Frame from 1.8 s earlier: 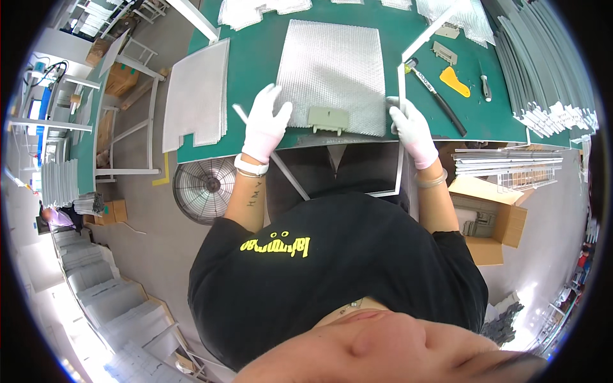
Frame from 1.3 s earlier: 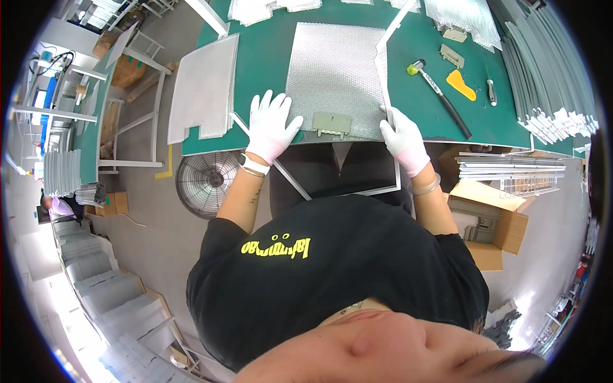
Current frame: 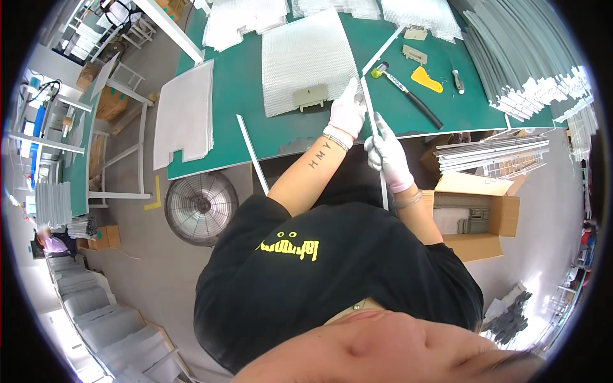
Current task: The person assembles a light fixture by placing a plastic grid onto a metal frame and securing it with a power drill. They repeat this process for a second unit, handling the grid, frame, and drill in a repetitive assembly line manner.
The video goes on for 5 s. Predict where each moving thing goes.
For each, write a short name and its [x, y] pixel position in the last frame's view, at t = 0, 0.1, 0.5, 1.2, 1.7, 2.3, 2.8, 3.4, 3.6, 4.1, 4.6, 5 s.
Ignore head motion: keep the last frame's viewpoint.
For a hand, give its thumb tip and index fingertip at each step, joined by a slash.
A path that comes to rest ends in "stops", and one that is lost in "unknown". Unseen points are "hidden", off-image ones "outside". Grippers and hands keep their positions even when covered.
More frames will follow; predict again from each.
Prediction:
silver mesh panel with latch: [308, 62] [307, 61] [307, 69] [299, 70] [312, 38] [216, 35] outside outside outside outside outside outside
folding metal frame: [376, 144] [376, 143] [381, 138] [375, 139] [386, 137] [348, 116] [352, 88] [358, 69] [357, 64] [359, 50] stops
left hand: [368, 95]/[358, 80] [366, 91]/[357, 78] [361, 94]/[368, 93] [260, 102]/[263, 81] [258, 101]/[244, 80] [200, 165]/[191, 141] [192, 132]/[186, 115] [199, 84]/[193, 70] [198, 71]/[191, 62] [213, 54]/[209, 46] [226, 51]/[220, 38] [230, 66]/[226, 50]
right hand: [376, 135]/[375, 116] [374, 136]/[375, 117] [371, 111]/[370, 95] [355, 94]/[355, 94] [376, 93]/[369, 90] [329, 98]/[316, 75] [337, 63]/[328, 47] [360, 39]/[355, 21] [360, 38]/[357, 9] [369, 34]/[370, 15] [377, 16]/[375, 13] [371, 16]/[376, 23]

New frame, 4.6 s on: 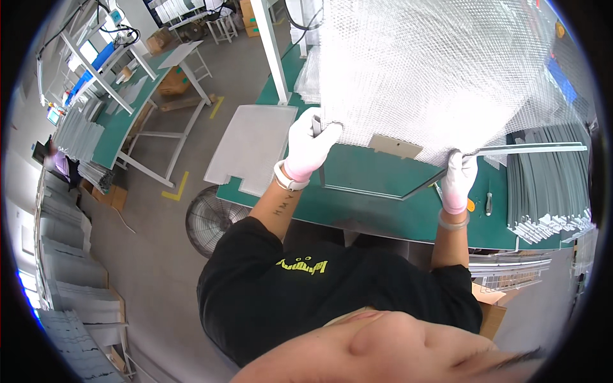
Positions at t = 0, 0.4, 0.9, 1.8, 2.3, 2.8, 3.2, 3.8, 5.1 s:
silver mesh panel with latch: [426, 69] [420, 70] [421, 69] [413, 72] [405, 80] [385, 107] [383, 124] [374, 152] [373, 163]
left hand: [334, 127]/[333, 113] [328, 137]/[330, 121] [326, 133]/[324, 123] [324, 129]/[322, 111] [328, 124]/[330, 109] [331, 153]/[331, 137] [327, 130]/[328, 122] [301, 125]/[297, 99] [204, 325]/[180, 294]
right hand: [456, 148]/[454, 143] [451, 146]/[451, 152] [451, 147]/[451, 139] [447, 145]/[447, 141] [445, 145]/[445, 141] [416, 168]/[419, 153] [437, 147]/[439, 150] [451, 140]/[447, 132] [448, 154]/[442, 150]

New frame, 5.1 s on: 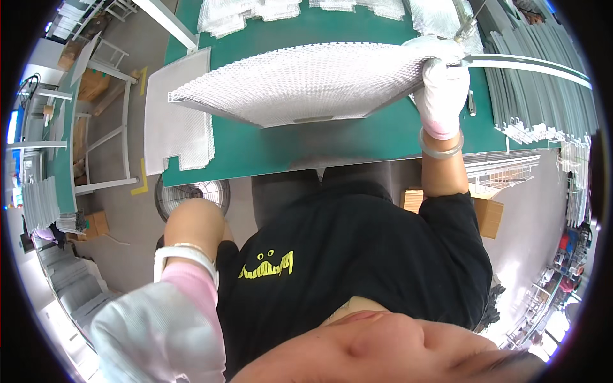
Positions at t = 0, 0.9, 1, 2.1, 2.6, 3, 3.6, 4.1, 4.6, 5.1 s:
silver mesh panel with latch: [311, 88] [336, 189] [338, 190] [304, 79] [313, 84] [309, 92] [295, 91] [289, 87] stops
folding metal frame: [397, 98] [403, 154] [404, 156] [393, 80] [401, 85] [399, 94] [385, 105] [384, 101] stops
left hand: outside [280, 183]/[297, 170] [281, 157]/[293, 140] [224, 77]/[219, 65] [226, 82]/[222, 75] [239, 87]/[229, 71] [230, 66]/[154, 61] [215, 59]/[177, 45] [195, 65]/[178, 48] [190, 65]/[176, 50]
right hand: [417, 54]/[407, 50] [426, 222]/[433, 203] [430, 225]/[434, 204] [425, 49]/[438, 3] [441, 53]/[421, 23] [416, 57]/[385, 42] [352, 52]/[297, 36] [350, 43]/[288, 25] stops

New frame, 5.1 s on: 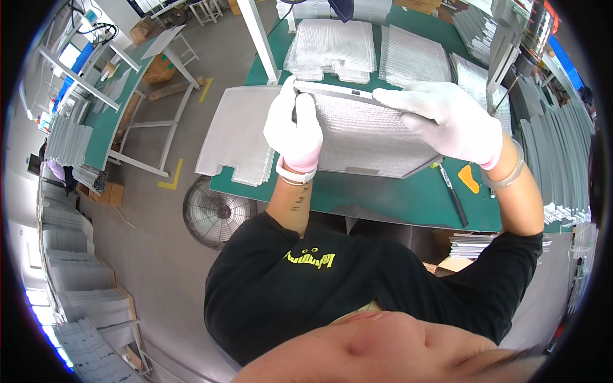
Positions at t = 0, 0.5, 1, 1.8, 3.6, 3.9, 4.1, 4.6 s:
silver mesh panel with latch: [366, 138] [370, 139] [368, 140] [382, 134] [352, 119] [358, 114] [356, 115] [349, 120]
folding metal frame: [427, 164] [432, 159] [432, 159] [442, 151] [355, 110] [361, 108] [359, 108] [341, 118]
orange power drill with screw feeder: [534, 36] [534, 36] [534, 36] [534, 36] [534, 36] [521, 94] [509, 89] [497, 90]
left hand: [295, 95]/[288, 78] [298, 96]/[293, 74] [303, 98]/[297, 78] [303, 93]/[294, 70] [438, 149]/[440, 134] [440, 144]/[437, 139] [445, 142]/[439, 138] [442, 147]/[442, 141]
right hand: [413, 119]/[382, 97] [373, 103]/[342, 73] [368, 110]/[336, 93] [458, 138]/[460, 115] [517, 117]/[531, 97] unknown

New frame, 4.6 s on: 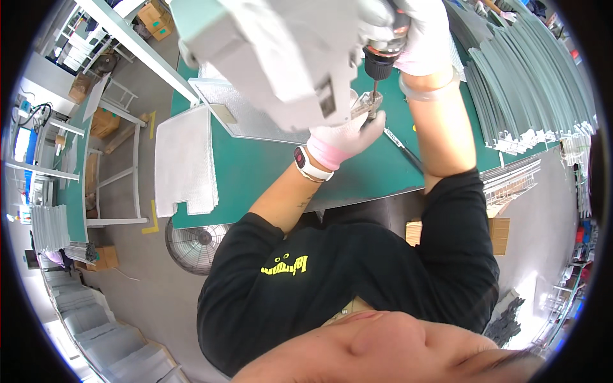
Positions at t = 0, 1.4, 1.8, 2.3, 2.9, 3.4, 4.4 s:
silver mesh panel with latch: [263, 123] [280, 181] [301, 194] [360, 227] [364, 223] [372, 226] [358, 219]
folding metal frame: [254, 124] [280, 181] [301, 194] [358, 218] [362, 215] [374, 217] [357, 207]
orange power drill with screw feeder: [385, 34] [416, 13] [416, 29] [393, 100] [401, 96] [416, 97] [480, 15]
left hand: [377, 113]/[374, 107] [293, 251]/[303, 239] [273, 161]/[261, 146] [341, 210]/[336, 200] [342, 208]/[340, 194] [355, 208]/[357, 192] [341, 198]/[341, 176]
right hand: outside/[377, 21] outside outside [465, 22]/outside [452, 73]/[378, 53] [405, 148]/[359, 107] unknown

